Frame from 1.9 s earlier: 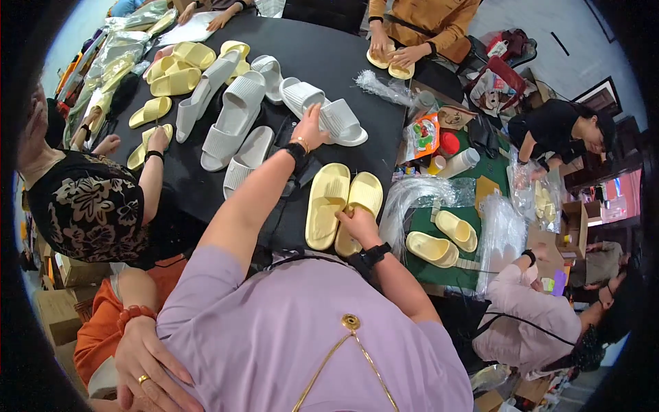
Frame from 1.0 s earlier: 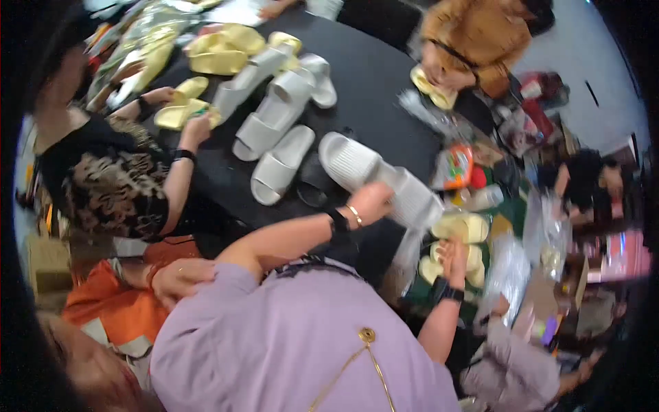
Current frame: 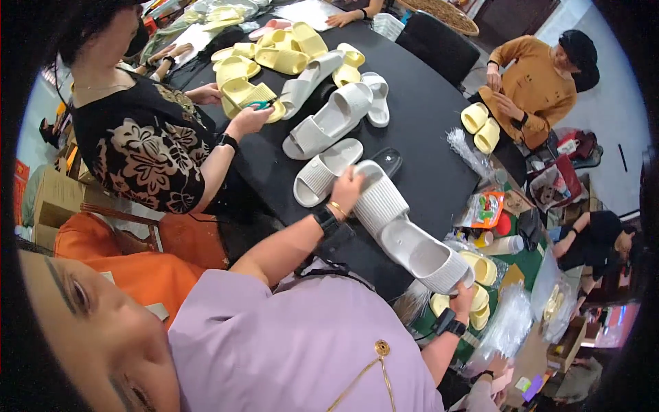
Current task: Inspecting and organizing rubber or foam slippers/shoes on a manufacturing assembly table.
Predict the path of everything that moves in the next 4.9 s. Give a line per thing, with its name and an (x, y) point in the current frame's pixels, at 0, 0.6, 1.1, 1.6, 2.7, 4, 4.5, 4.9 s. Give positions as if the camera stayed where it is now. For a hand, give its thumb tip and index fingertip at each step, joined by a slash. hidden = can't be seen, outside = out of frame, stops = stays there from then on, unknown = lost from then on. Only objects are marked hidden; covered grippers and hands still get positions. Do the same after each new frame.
light grey ribbed slipper: (381, 204) (385, 223) (385, 223) (382, 226) (386, 233) stops
light grey ribbed slipper: (427, 257) (403, 253) (403, 254) (417, 254) stops
thin clear plastic tie: hidden hidden hidden hidden (483, 234) (386, 248) (369, 267) (367, 261)
left hand: (363, 175)/(361, 172) (383, 176)/(376, 152) (368, 183)/(382, 167) (378, 232)/(389, 204) (378, 231)/(382, 227) (372, 236)/(373, 235) (358, 256)/(358, 254) (358, 252)/(359, 252)
right hand: (459, 279)/(462, 269) (427, 239)/(444, 228) (420, 249)/(421, 231) (405, 239)/(406, 226) (491, 232)/(489, 227) (394, 266)/(394, 263) (376, 284)/(375, 282) (372, 279)/(373, 278)

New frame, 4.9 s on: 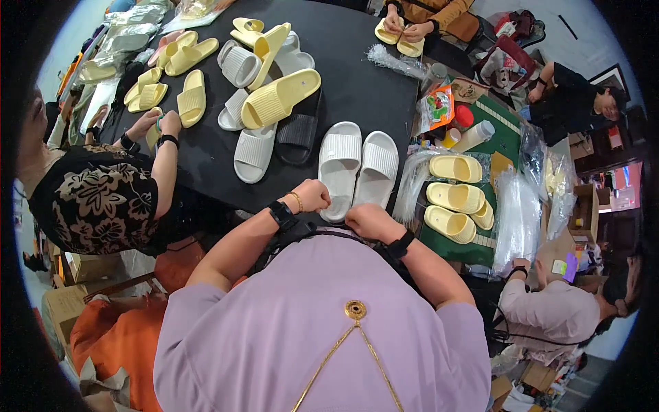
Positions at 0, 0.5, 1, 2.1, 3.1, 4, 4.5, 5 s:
light grey ribbed slipper: (375, 178) (375, 178) (373, 182) (376, 180) (377, 165) stops
thin clear plastic tie: (338, 210) (335, 202) (352, 177) (353, 166) (373, 137) (366, 138) (366, 135) (372, 134)
left hand: (325, 205)/(326, 204) (327, 197)/(328, 196) (335, 182)/(336, 172) (337, 153)/(337, 150) (357, 135)/(358, 133) (363, 142)/(363, 139) (364, 140)/(363, 136) (367, 136)/(365, 134)
right hand: (351, 225)/(352, 223) (347, 217)/(350, 217) (372, 192)/(370, 185) (375, 190)/(372, 180) (386, 141)/(386, 140) (368, 145)/(367, 145) (368, 142)/(367, 142) (374, 139)/(375, 141)

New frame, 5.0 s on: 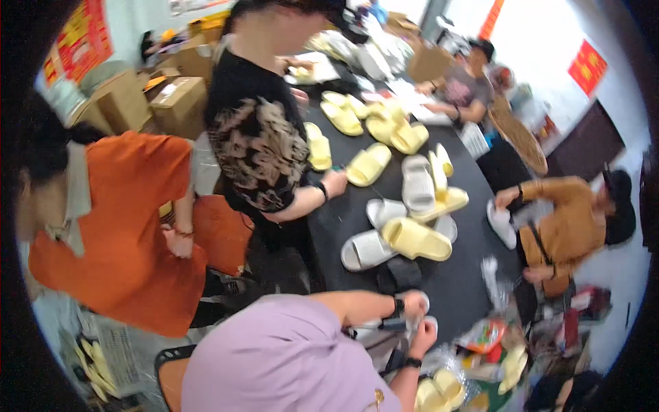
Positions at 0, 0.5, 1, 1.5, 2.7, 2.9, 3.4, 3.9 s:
thin clear plastic tie: (425, 315) (418, 305) (417, 306) (410, 294) (424, 308) stops
left hand: (421, 312)/(421, 310) (414, 301)/(415, 299) (412, 302)/(414, 301) (406, 297)/(411, 296) (417, 310)/(419, 309) (420, 304)/(419, 302) (420, 299)/(420, 297) (423, 304)/(422, 301)
right hand: (422, 320)/(422, 321) (419, 310)/(418, 308) (418, 312)/(418, 310) (412, 302)/(412, 303) (424, 311)/(421, 314) (426, 308)/(423, 312) stops

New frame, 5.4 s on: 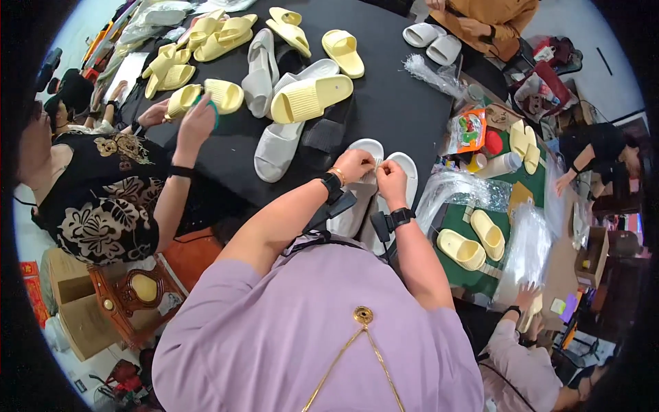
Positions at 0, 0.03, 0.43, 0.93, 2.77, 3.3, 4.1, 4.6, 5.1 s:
light grey ribbed slipper: (355, 188) (355, 188) (355, 188) (355, 188) (426, 202) (470, 189) stops
light grey ribbed slipper: (389, 202) (389, 202) (389, 202) (389, 202) (454, 222) (461, 234) stops
yellow ribbed slipper: (311, 98) (311, 98) (311, 98) (311, 98) (319, 125) (339, 124) (391, 162) stops
left hand: (371, 166)/(372, 164) (370, 166)/(371, 164) (369, 168)/(370, 165) (366, 167)/(365, 163) (327, 116)/(323, 98) (345, 144)/(348, 139) (360, 86)/(363, 77) (362, 85)/(355, 65) (359, 75)/(355, 68)
right hand: (380, 169)/(381, 169) (379, 168)/(380, 169) (377, 170)/(378, 170) (373, 170)/(374, 167) (440, 210)/(440, 222) (438, 203)/(431, 207) (408, 186)/(422, 178) (405, 189)/(419, 182) (405, 189)/(418, 181)

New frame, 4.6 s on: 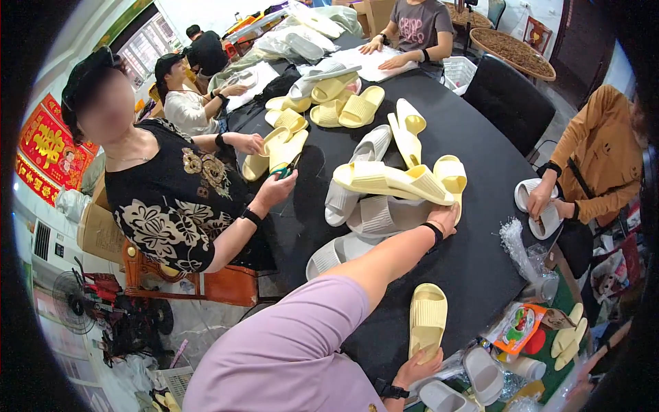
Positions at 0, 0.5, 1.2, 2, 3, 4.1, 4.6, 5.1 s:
yellow ribbed slipper: (427, 324) (426, 321) (425, 325) (426, 336) hidden (410, 337) (396, 350) (392, 355)
yellow ribbed slipper: (449, 187) (448, 181) (437, 317) (381, 322) (379, 344) (394, 308) (388, 317) (382, 323)
left hand: (452, 227)/(455, 202) (454, 215)/(455, 205) (423, 337)/(434, 323) (373, 339)/(378, 332) (361, 357)/(365, 353) (376, 345)/(390, 317) (356, 343)/(374, 324) (376, 319)/(393, 307)
right hand: (424, 350)/(441, 349) (424, 350)/(441, 348) (427, 344)/(447, 344) (430, 307)/(448, 301) (420, 354)/(427, 355) (397, 351)/(414, 353) (385, 357)/(394, 361) (433, 372)/(436, 372)

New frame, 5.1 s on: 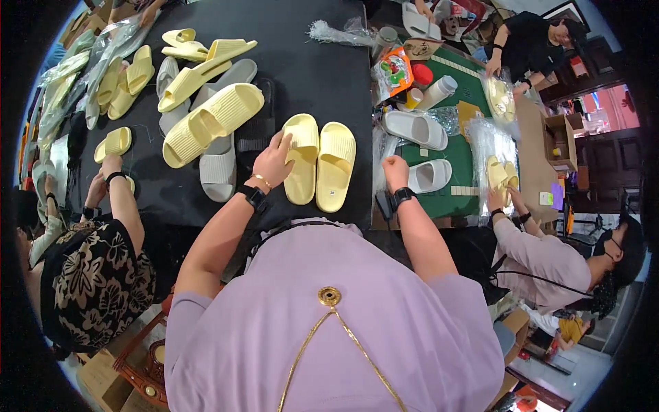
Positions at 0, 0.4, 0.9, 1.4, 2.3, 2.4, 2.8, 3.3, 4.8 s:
thin clear plastic tie: hidden (377, 146) (373, 133) (330, 138) (307, 126) (284, 99) (277, 126) (289, 140) (314, 173)
left hand: (292, 161)/(290, 137) (292, 167)/(288, 142) (295, 160)/(297, 149) (325, 146)/(328, 140) (300, 120)/(301, 125) (280, 100)/(283, 105) (268, 119)/(270, 124) (281, 135)/(285, 140) (296, 164)/(292, 168)
right hand: (384, 161)/(385, 160) (378, 150)/(380, 147) (372, 135)/(371, 137) (336, 141)/(340, 140) (373, 161)/(371, 162) (378, 167)/(377, 167) (378, 142)/(380, 132) (332, 165)/(329, 161) (337, 187)/(343, 192)

